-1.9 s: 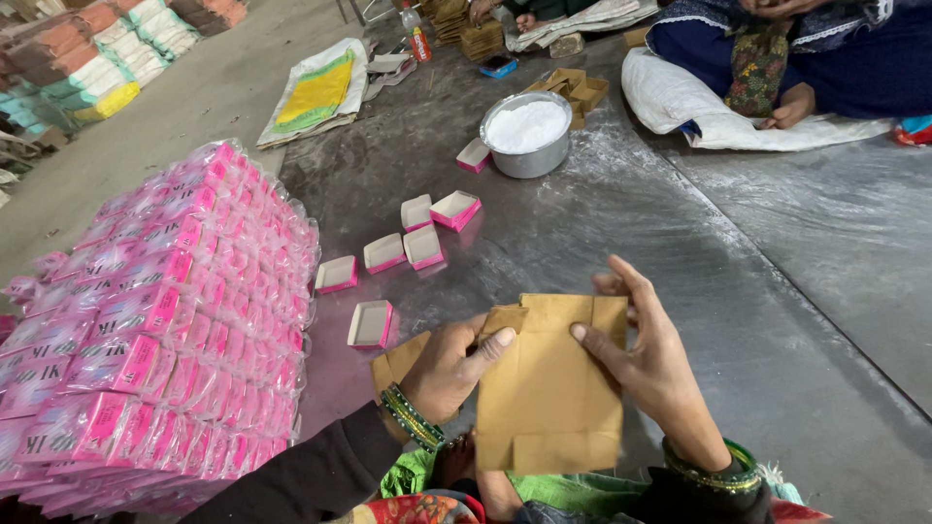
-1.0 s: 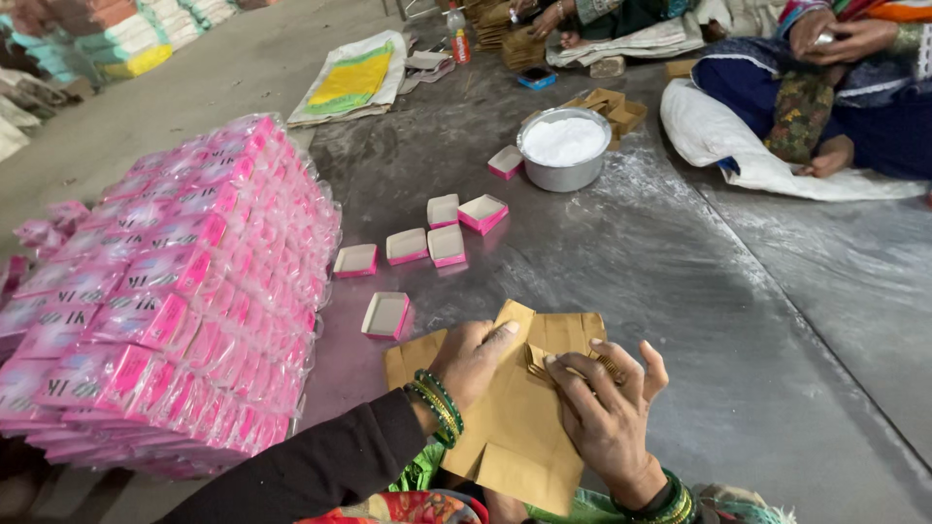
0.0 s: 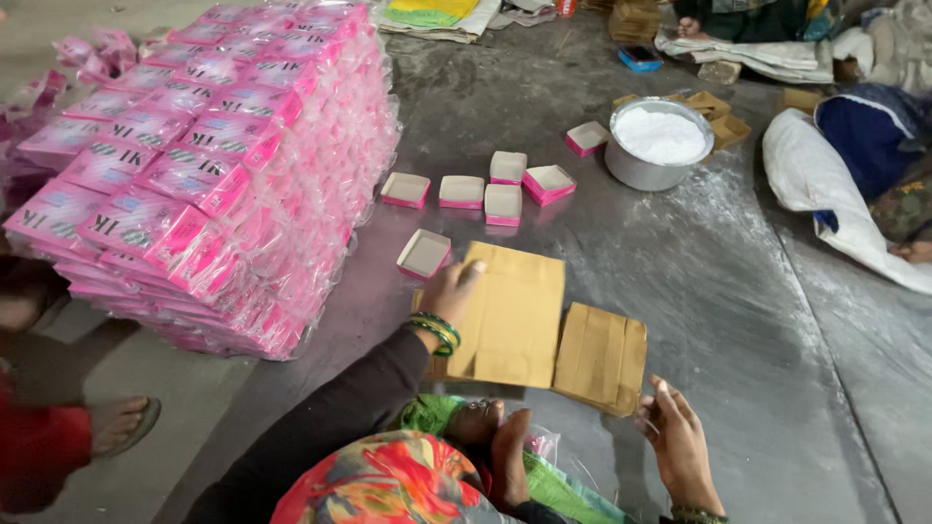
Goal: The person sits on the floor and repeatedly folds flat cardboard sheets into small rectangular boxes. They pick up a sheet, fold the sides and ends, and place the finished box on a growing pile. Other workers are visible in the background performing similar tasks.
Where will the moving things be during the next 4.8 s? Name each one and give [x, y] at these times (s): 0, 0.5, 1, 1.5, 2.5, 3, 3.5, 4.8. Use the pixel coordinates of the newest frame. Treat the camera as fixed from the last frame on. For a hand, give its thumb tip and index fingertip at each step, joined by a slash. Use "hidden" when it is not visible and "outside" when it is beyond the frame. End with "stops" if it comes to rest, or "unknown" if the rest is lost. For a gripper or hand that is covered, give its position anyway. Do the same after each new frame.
bundle of flat brown cardboard sheets: [507, 316] [443, 322] [442, 315] [447, 316] [469, 313] stops
bundle of flat brown cardboard sheets: [601, 358] [601, 358] [601, 358] [601, 358] [604, 350] [604, 363] [612, 383] [682, 380]
left hand: [485, 262]/[472, 273] [439, 292]/[421, 296] [422, 309]/[414, 319] [418, 317]/[399, 326] [562, 394]/[532, 365] [551, 399]/[527, 375] [543, 394]/[525, 366] [614, 301]/[619, 308]
right hand: [663, 389]/[648, 383] [597, 434]/[599, 418] [498, 362]/[517, 349] [482, 366]/[515, 343] [595, 418]/[629, 392] [613, 409]/[621, 406] [618, 407]/[623, 392] [621, 366]/[598, 343]

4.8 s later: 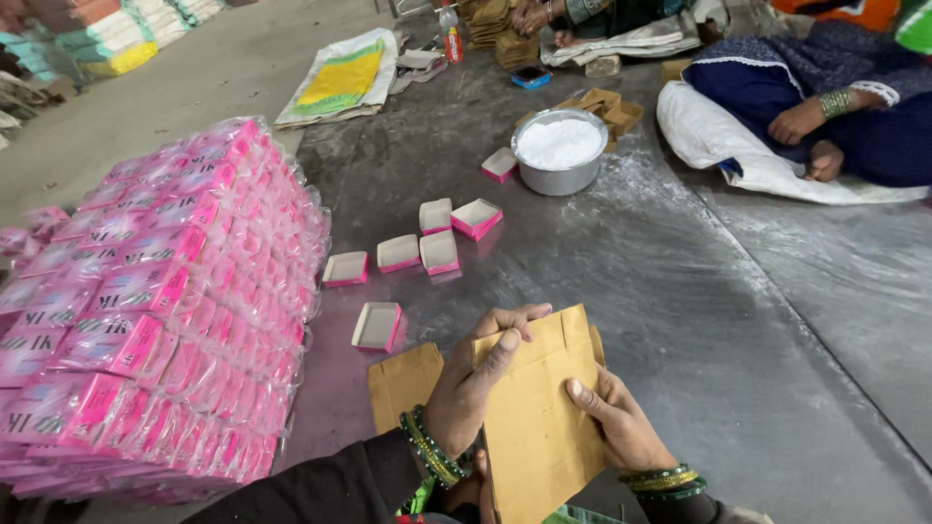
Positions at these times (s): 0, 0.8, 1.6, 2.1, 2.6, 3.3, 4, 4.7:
bundle of flat brown cardboard sheets: [542, 412] [618, 353] [585, 333] [601, 418] [582, 382] [593, 417] [616, 443] [565, 448]
left hand: [515, 333]/[531, 334] [567, 336]/[578, 330] [536, 323]/[555, 319] [554, 348]/[542, 297] [532, 325]/[524, 308] [550, 380]/[563, 352] [540, 382]/[555, 369] [579, 374]/[552, 386]
right hand: [576, 381]/[553, 363] [629, 359]/[615, 336] [636, 355]/[616, 323] [633, 394]/[625, 346] [670, 341]/[640, 302] [648, 379]/[636, 353] [673, 396]/[682, 385] [561, 471]/[557, 461]

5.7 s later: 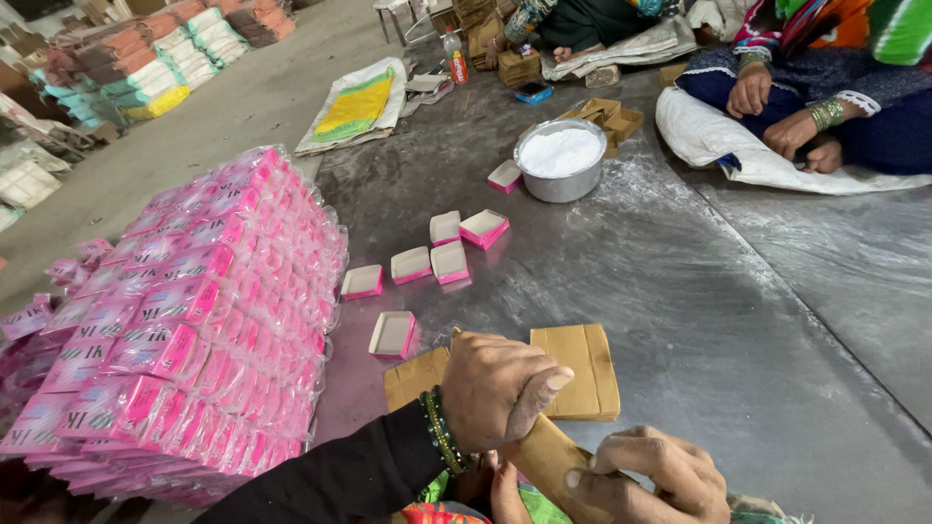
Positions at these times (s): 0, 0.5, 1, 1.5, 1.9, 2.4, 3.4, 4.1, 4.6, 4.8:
bundle of flat brown cardboard sheets: [542, 444] [540, 443] [643, 305] [580, 308] [565, 276] [579, 339] [587, 381] [578, 397] [589, 407] [590, 410]
left hand: [566, 373]/[545, 385] [564, 374]/[544, 382] [507, 309]/[488, 253] [555, 342]/[549, 314] [505, 313]/[511, 307] [516, 342]/[523, 329] [539, 364]/[552, 345] [535, 357]/[551, 344] [544, 370]/[560, 353] [546, 371]/[563, 348]
right hand: [575, 483]/[575, 471] [558, 481]/[572, 483] [728, 343]/[750, 332] [572, 371]/[576, 344] [566, 367]/[562, 346] [663, 326]/[646, 302] [651, 351]/[640, 328] [653, 361]/[635, 339] [645, 380]/[634, 358] [648, 378]/[636, 355]

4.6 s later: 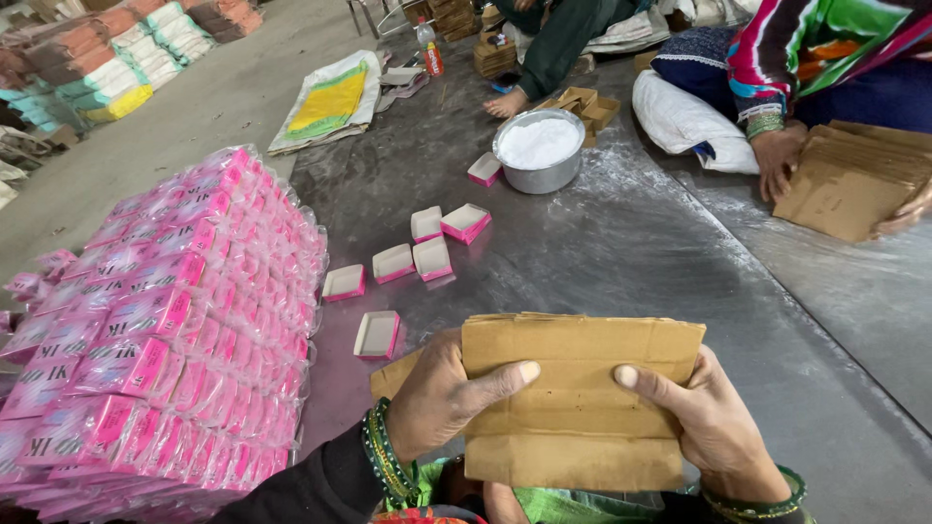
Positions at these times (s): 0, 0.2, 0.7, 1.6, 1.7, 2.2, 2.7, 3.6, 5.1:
bundle of flat brown cardboard sheets: [578, 400] [579, 403] [582, 421] [582, 403] [581, 404] [573, 395] [549, 308] [538, 374] [533, 380]
left hand: [531, 367]/[547, 348] [534, 368]/[550, 344] [535, 369]/[545, 357] [523, 349]/[539, 342] [522, 349]/[539, 339] [503, 351]/[523, 329] [491, 313]/[499, 300] [519, 339]/[519, 296] [525, 349]/[526, 339]
right hand: [632, 369]/[620, 348] [635, 368]/[622, 345] [646, 364]/[645, 343] [643, 349]/[646, 342] [643, 351]/[643, 343] [640, 355]/[633, 338] [589, 347]/[589, 318] [596, 342]/[565, 339] [594, 349]/[581, 317]

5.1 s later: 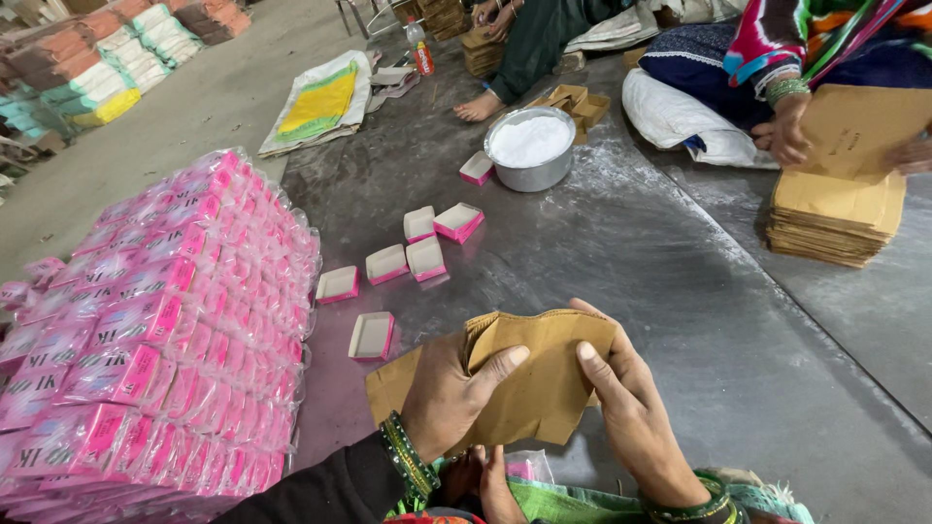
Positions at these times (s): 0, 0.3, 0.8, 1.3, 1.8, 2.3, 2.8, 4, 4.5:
bundle of flat brown cardboard sheets: [527, 378] [522, 378] [523, 402] [571, 416] [583, 415] [562, 410] [534, 411] [533, 395] [552, 430]
left hand: [518, 348]/[520, 338] [509, 343]/[515, 331] [511, 333]/[525, 329] [506, 335]/[510, 311] [516, 369]/[528, 345] [529, 360]/[537, 343] [531, 357]/[517, 393] [509, 339]/[517, 347] [528, 351]/[537, 339]
right hand: [587, 346]/[574, 314] [591, 353]/[580, 331] [605, 354]/[599, 351] [607, 339]/[590, 337] [624, 336]/[608, 334] [603, 339]/[593, 324] [567, 389]/[564, 336] [585, 359]/[573, 333] [613, 355]/[610, 343]

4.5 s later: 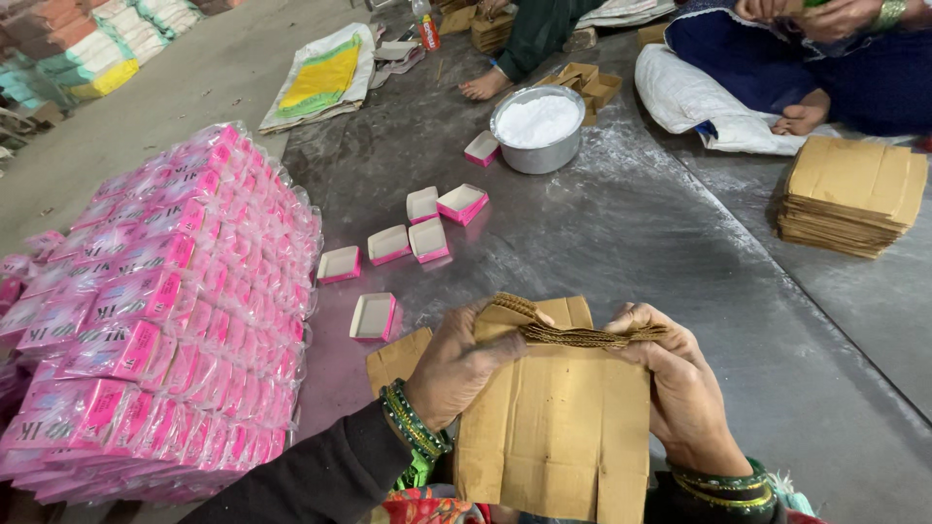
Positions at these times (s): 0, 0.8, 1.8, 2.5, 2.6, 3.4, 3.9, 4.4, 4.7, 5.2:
bundle of flat brown cardboard sheets: [553, 415] [504, 277] [534, 372] [533, 384] [531, 383] [552, 413] [527, 435] [546, 406] [520, 399] [503, 401]
left hand: [532, 336]/[541, 324] [472, 295]/[481, 281] [516, 320]/[522, 317] [509, 306]/[520, 316] [512, 308]/[522, 318] [542, 355]/[533, 365] [531, 341]/[531, 348] [533, 342]/[530, 341] [524, 326]/[509, 357] [499, 317]/[491, 350]
right hand: [618, 342]/[615, 330] [542, 362]/[535, 335] [597, 338]/[589, 314] [597, 339]/[603, 338] [594, 338]/[598, 336] [577, 354]/[586, 308] [555, 374]/[554, 356] [577, 363]/[587, 319] [563, 359]/[575, 350] [543, 359]/[549, 342]

